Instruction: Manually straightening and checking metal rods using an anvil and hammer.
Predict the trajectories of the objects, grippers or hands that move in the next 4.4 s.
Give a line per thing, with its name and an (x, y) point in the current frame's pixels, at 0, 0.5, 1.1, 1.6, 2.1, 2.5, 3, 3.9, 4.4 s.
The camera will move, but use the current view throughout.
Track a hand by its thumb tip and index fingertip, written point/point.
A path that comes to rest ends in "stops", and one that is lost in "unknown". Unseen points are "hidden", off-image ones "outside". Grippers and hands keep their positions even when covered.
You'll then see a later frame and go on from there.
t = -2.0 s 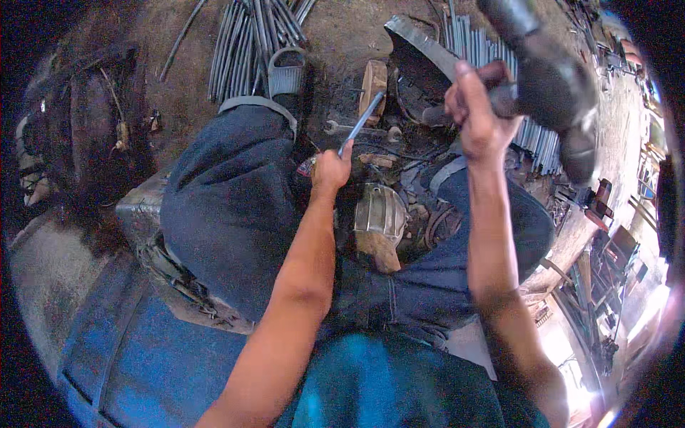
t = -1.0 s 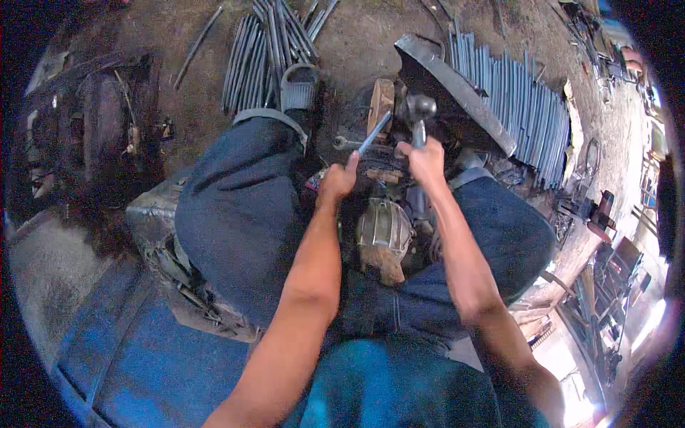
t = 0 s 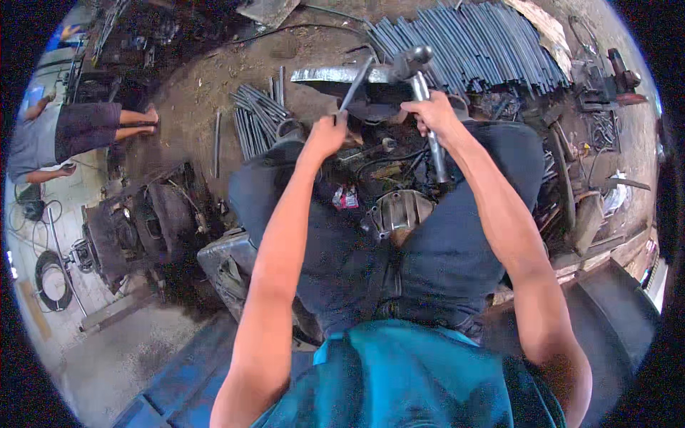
ball-peen hammer with steel handle: (422, 94) (418, 100) (405, 91) (402, 133) (431, 115) (400, 127) (408, 127) (447, 82) (448, 81)
gray metal rod: (350, 96) (354, 100) (341, 80) (333, 91) (331, 88) (336, 86) (341, 87) (357, 104) (376, 104)
left hand: (344, 110)/(333, 123) (355, 115)/(346, 132) (337, 98)/(329, 116) (326, 105)/(323, 127) (325, 105)/(326, 127) (330, 101)/(330, 124) (335, 102)/(335, 124) (355, 118)/(352, 127) (368, 119)/(364, 139)
right hand: (405, 104)/(419, 107) (400, 112)/(407, 116) (401, 116)/(407, 103) (399, 148)/(403, 140) (379, 113)/(387, 110) (393, 139)/(398, 131) (402, 138)/(404, 136) (431, 100)/(441, 97) (427, 93)/(433, 93)

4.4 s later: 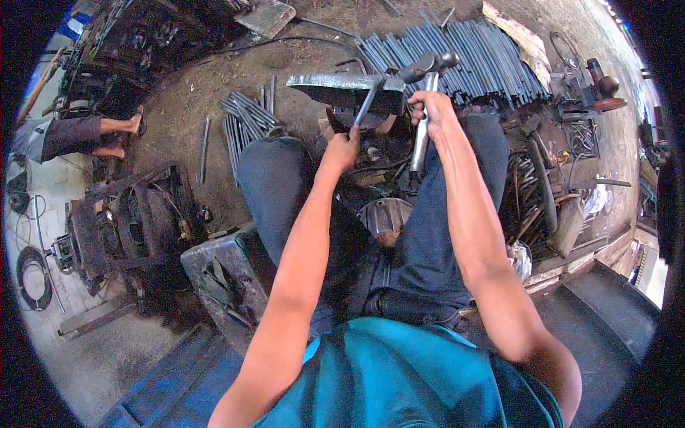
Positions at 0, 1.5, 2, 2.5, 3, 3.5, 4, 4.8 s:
ball-peen hammer with steel handle: (430, 88) (383, 98) (385, 100) (386, 98) (381, 103) (381, 101) (380, 102) (388, 96)
gray metal rod: (363, 110) (369, 135) (371, 133) (372, 132) (370, 131) (370, 131) (371, 129) (369, 121)
left hand: (356, 124)/(350, 144) (371, 130)/(379, 147) (372, 128)/(379, 151) (373, 131)/(378, 151) (369, 134)/(373, 150) (372, 134)/(376, 144) (376, 134)/(379, 150) (371, 130)/(374, 155)
right hand: (411, 98)/(417, 99) (370, 107)/(369, 107) (373, 103)/(370, 104) (377, 94)/(374, 95) (385, 90)/(363, 101) (394, 82)/(365, 99) (405, 83)/(367, 103) (378, 96)/(386, 114)

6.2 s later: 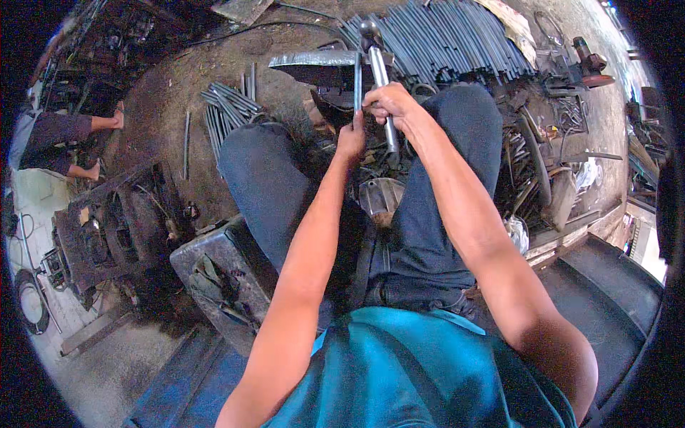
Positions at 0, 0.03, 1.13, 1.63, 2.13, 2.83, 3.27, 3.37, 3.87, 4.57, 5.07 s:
ball-peen hammer with steel handle: (379, 73) (379, 73) (373, 72) (393, 10) outside outside outside (387, 21) outside (368, 60) outside
gray metal rod: (358, 101) (357, 101) (358, 96) (362, 93) (362, 93) (351, 96) (356, 94) (352, 95) (346, 98) (332, 99) (354, 91)
left hand: (360, 109)/(362, 132) (360, 109)/(362, 132) (359, 107)/(361, 129) (359, 109)/(358, 132) (356, 108)/(355, 132) (355, 107)/(353, 132) (351, 111)/(347, 133) (353, 111)/(349, 133) (347, 111)/(345, 135) (342, 112)/(339, 129) (350, 108)/(347, 130)
right hand: (363, 101)/(373, 99) (363, 101)/(373, 99) (360, 94)/(368, 98) (373, 34)/(391, 36) unknown

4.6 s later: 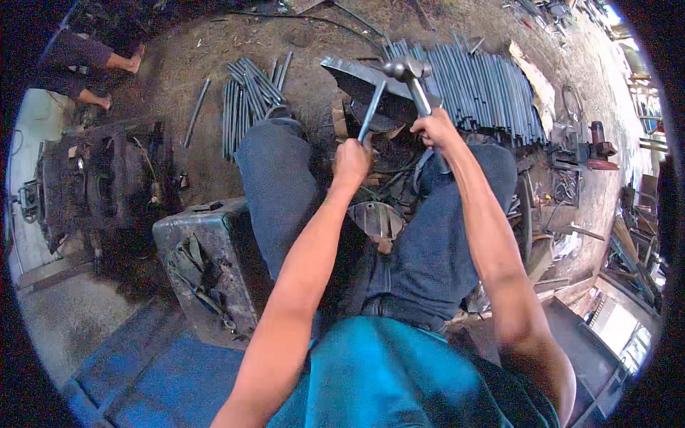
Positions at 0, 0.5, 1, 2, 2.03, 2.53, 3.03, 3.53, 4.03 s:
ball-peen hammer with steel handle: (418, 96) (563, 64) (435, 102) (526, 21) (480, 55) (495, 68) (539, 24) (506, 74) (557, 35)
gray metal rod: (368, 119) (392, 119) (377, 117) (383, 120) (387, 120) (397, 116) (391, 117) stops
left hand: (375, 134)/(364, 149) (383, 133)/(372, 152) (375, 133)/(367, 152) (386, 135)/(374, 152) (383, 135)/(372, 152) (390, 132)/(379, 152) (386, 129)/(375, 152) (387, 131)/(372, 153) (385, 136)/(372, 156)
right hand: (413, 127)/(420, 124) outside (423, 119)/(429, 118) (477, 48)/(480, 53) (445, 74)/(451, 81) (472, 93)/(478, 88) (565, 10)/(546, 16) (483, 95)/(489, 93) (581, 7)/(575, 3)

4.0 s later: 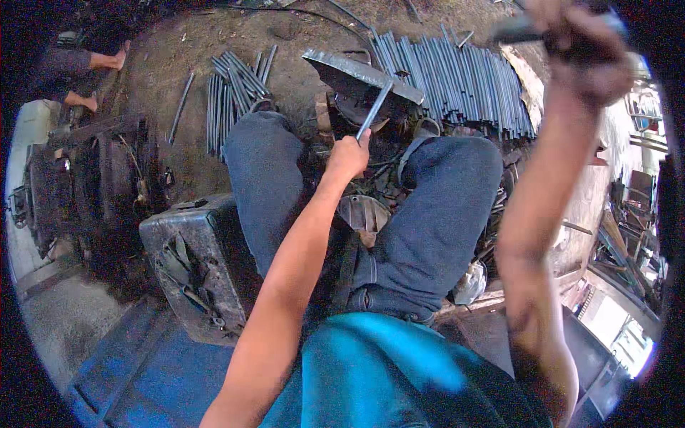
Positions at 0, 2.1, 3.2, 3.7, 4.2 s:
ball-peen hammer with steel handle: (546, 32) (513, 11) (447, 48) (500, 24) (456, 41)
left hand: (366, 131)/(354, 151) (366, 127)/(359, 144) (365, 122)/(368, 150) (362, 123)/(356, 148) (368, 123)/(362, 146)
right hand: (574, 4)/(568, 1) (502, 13)/(492, 28) (426, 73)/(433, 70) outside (424, 67)/(431, 70)

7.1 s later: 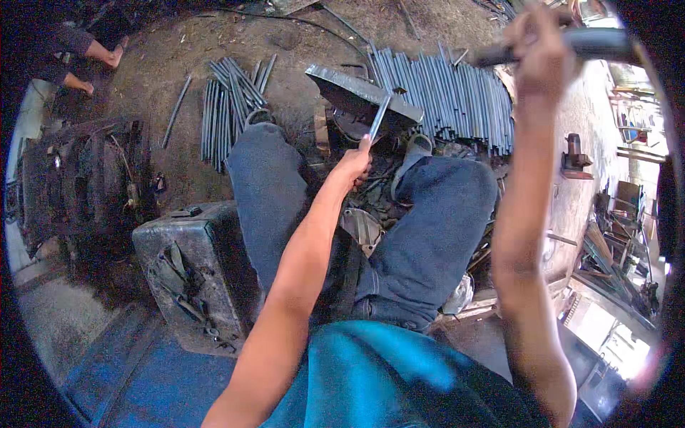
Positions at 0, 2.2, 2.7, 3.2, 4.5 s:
ball-peen hammer with steel handle: (583, 45) (426, 102) (508, 39) (553, 60) (411, 119)
gray metal rod: (376, 124) (382, 124) (363, 143) (382, 123) (364, 131)
left hand: (370, 136)/(372, 163) (376, 137)/(378, 160) (367, 142)/(366, 167) (378, 136)/(374, 161) (364, 142)/(358, 166)
right hand: (484, 33)/(485, 43) (408, 138)/(410, 127) (503, 46)/(492, 52) (620, 59)/(603, 32) (392, 126)/(400, 130)

